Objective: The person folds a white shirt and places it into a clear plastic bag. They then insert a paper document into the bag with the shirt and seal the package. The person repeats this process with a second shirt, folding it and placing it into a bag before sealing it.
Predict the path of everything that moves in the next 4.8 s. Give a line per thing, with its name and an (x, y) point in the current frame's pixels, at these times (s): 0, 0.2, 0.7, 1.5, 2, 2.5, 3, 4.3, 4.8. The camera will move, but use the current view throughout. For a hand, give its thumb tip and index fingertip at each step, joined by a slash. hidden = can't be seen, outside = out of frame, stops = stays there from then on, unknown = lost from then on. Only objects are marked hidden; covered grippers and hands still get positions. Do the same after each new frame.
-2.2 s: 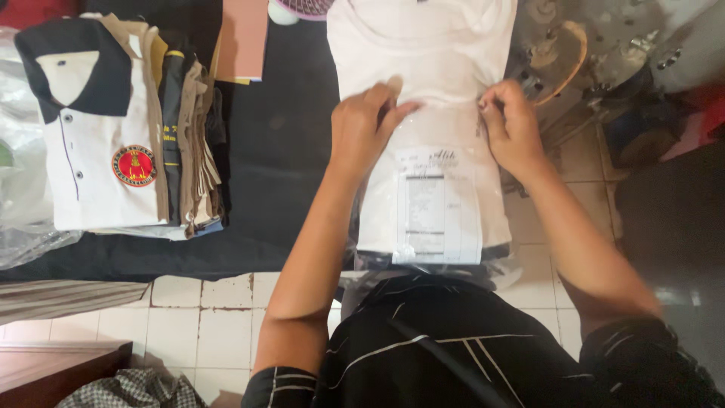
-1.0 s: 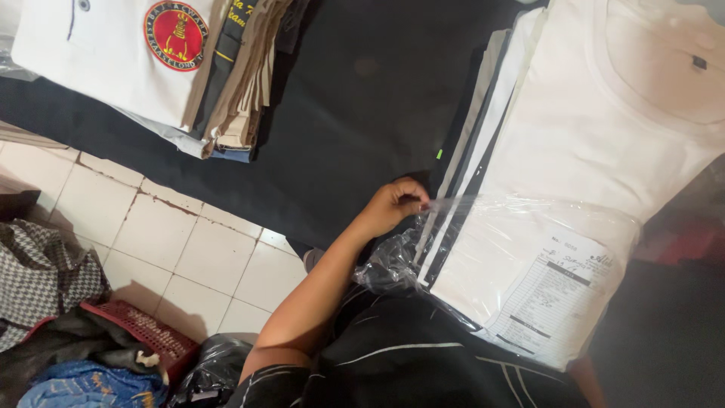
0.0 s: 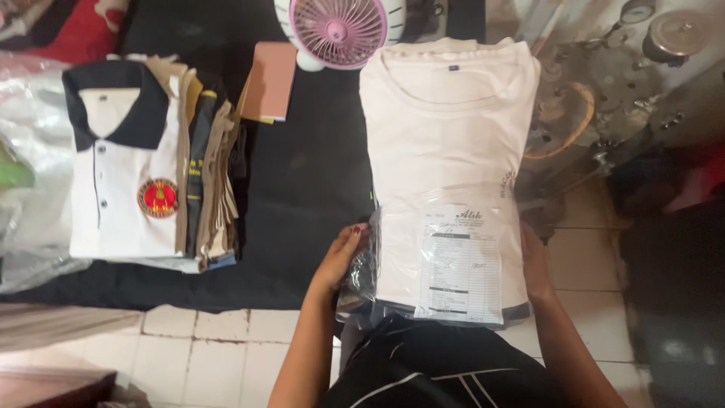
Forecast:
stack of folded shirts with white T-shirt on top: (446, 176) (443, 186) (458, 197) (405, 197) (401, 179) (408, 183) (400, 186) (417, 196) (395, 198)
clear plastic bag with paper receipt: (436, 261) (439, 270) (450, 271) (337, 248) (279, 241) (306, 260) (309, 256) (319, 256) (308, 253)
left hand: (356, 230)/(367, 226) (360, 230)/(367, 225) (394, 229)/(385, 218) (305, 185)/(314, 158) (341, 264)/(315, 211) (390, 255)/(340, 220) (377, 247)/(340, 226) (396, 244)/(361, 222) (426, 190)/(380, 161)
right hand: (513, 232)/(505, 225) (506, 229)/(495, 209) (501, 224)/(489, 209) (445, 267)/(446, 265) (520, 195)/(527, 179) (509, 168)/(507, 154) (490, 184)/(496, 164) (433, 120)/(416, 108) (438, 103)/(426, 97)

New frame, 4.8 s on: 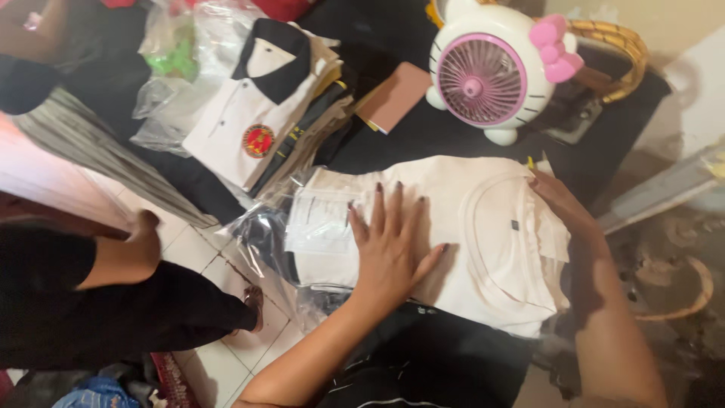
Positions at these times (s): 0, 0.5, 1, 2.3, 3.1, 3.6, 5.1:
stack of folded shirts with white T-shirt on top: (428, 240) (431, 226) (425, 235) (431, 260) (423, 278) (442, 293) (441, 272)
clear plastic bag with paper receipt: (315, 236) (330, 213) (348, 210) (388, 196) (359, 204) (362, 214) (422, 191)
left hand: (441, 249)/(415, 201) (443, 237)/(418, 194) (434, 247)/(420, 204) (522, 322)/(530, 273) (364, 289)/(352, 259) (363, 281)/(356, 276) (384, 254)/(380, 253)
right hand: (531, 182)/(527, 170) (518, 192)/(519, 171) (513, 236)/(519, 210) (535, 318)/(548, 285) (526, 292)/(533, 257) (434, 212)/(427, 206) (504, 264)/(501, 263)

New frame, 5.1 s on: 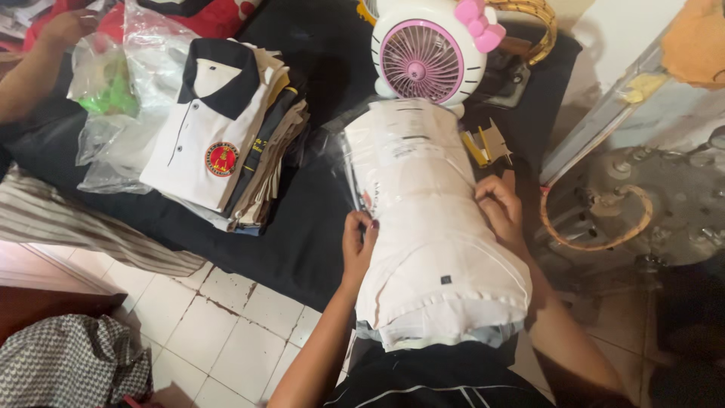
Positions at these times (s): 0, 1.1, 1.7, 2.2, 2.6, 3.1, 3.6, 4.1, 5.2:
stack of folded shirts with white T-shirt on top: (431, 227) (425, 233) (426, 236) (421, 227) (412, 233) (408, 231) (425, 234) (436, 233) (428, 223)
clear plastic bag with paper receipt: (397, 156) (382, 157) (375, 154) (374, 146) (367, 157) (360, 153) (373, 157) (380, 151) (378, 148)
left hand: (375, 224)/(371, 225) (366, 288)/(359, 301) (384, 314)/(388, 322) (366, 242)/(365, 229) (418, 158)/(420, 156) (423, 183)/(429, 172) (346, 221)/(336, 200) (358, 232)/(350, 227) (358, 229)/(358, 233)
right hand: (483, 202)/(481, 202) (486, 230)/(486, 237) (494, 235)/(482, 236) (477, 254)/(473, 224) (451, 245)/(442, 236) (463, 249)/(455, 242) (473, 191)/(461, 176) (479, 176)/(469, 169) (460, 184)/(461, 174)

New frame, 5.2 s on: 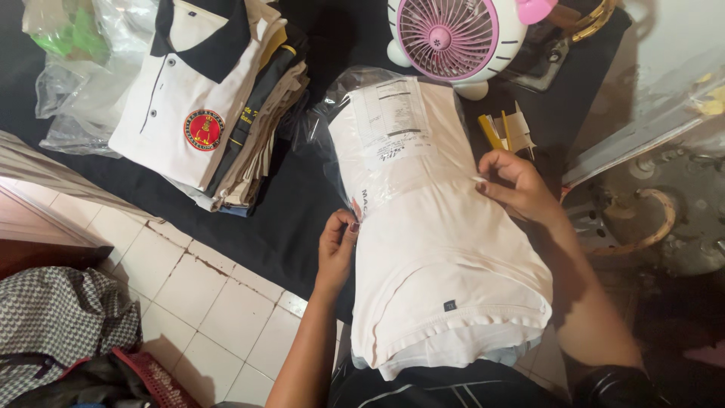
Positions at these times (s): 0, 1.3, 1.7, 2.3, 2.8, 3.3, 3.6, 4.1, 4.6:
stack of folded shirts with white T-shirt on top: (436, 227) (443, 235) (399, 222) (361, 209) (376, 217) (380, 203) (376, 222) (405, 235) (405, 232)
clear plastic bag with paper receipt: (391, 136) (368, 150) (348, 133) (332, 121) (323, 119) (324, 101) (328, 113) (354, 127) (349, 126)
left hand: (357, 225)/(357, 229) (366, 251)/(357, 244) (318, 239)/(327, 229) (298, 188)/(305, 171) (307, 197)/(325, 151) (295, 188)/(315, 152) (314, 177)/(321, 147) (354, 235)/(371, 188) (350, 260)/(374, 206)
right hand: (480, 187)/(483, 177) (544, 214)/(531, 206) (446, 321)/(449, 286) (308, 238)/(311, 197) (303, 203)/(314, 151) (318, 208)/(337, 149) (336, 184)/(339, 132) (375, 203)/(381, 146) (380, 216)/(386, 167)

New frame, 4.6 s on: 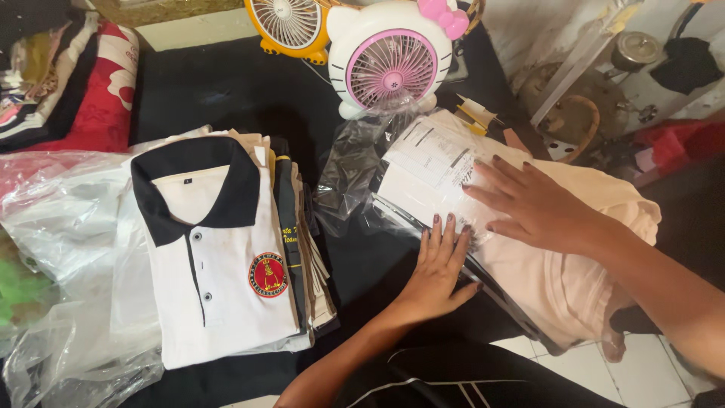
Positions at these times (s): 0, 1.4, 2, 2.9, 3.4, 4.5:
stack of folded shirts with white T-shirt on top: (515, 227) (503, 211) (504, 204) (513, 212) (513, 207) (511, 203)
clear plastic bag with paper receipt: (413, 176) (415, 169) (415, 162) (427, 163) stops
left hand: (477, 287)/(465, 229) (439, 287)/(417, 254) (424, 263)/(411, 246) (431, 251)/(425, 244) (424, 257)/(418, 254) (421, 257)/(417, 254)
right hand: (490, 228)/(467, 187) (482, 215)/(465, 176) (486, 221)/(470, 182) (532, 233)/(490, 192) (532, 229)/(503, 189) (531, 230)/(502, 191)

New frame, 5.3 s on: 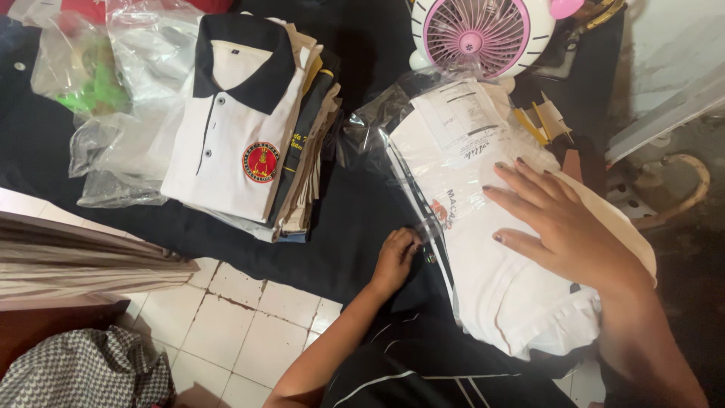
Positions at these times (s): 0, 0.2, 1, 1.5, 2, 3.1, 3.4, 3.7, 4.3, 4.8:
clear plastic bag with paper receipt: (442, 147) (442, 142) (451, 135) (453, 132) (448, 135) (451, 138) (456, 137) (457, 134) (455, 140) (458, 135)
left hand: (416, 245)/(416, 243) (417, 250)/(416, 247) (439, 221)/(423, 180) (497, 217)/(504, 181) (483, 217)/(497, 181) (462, 235)/(475, 203) (463, 235)/(473, 204) (462, 234)/(472, 203) (445, 253)/(450, 220) (435, 250)/(427, 216)
right hand: (498, 241)/(486, 193) (496, 236)/(483, 191) (597, 250)/(596, 206) (618, 256)/(607, 226) (616, 250)/(606, 223) (628, 249)/(618, 225) (633, 249)/(622, 225) (631, 249)/(622, 225) (634, 250)/(623, 227) (640, 244)/(625, 218)

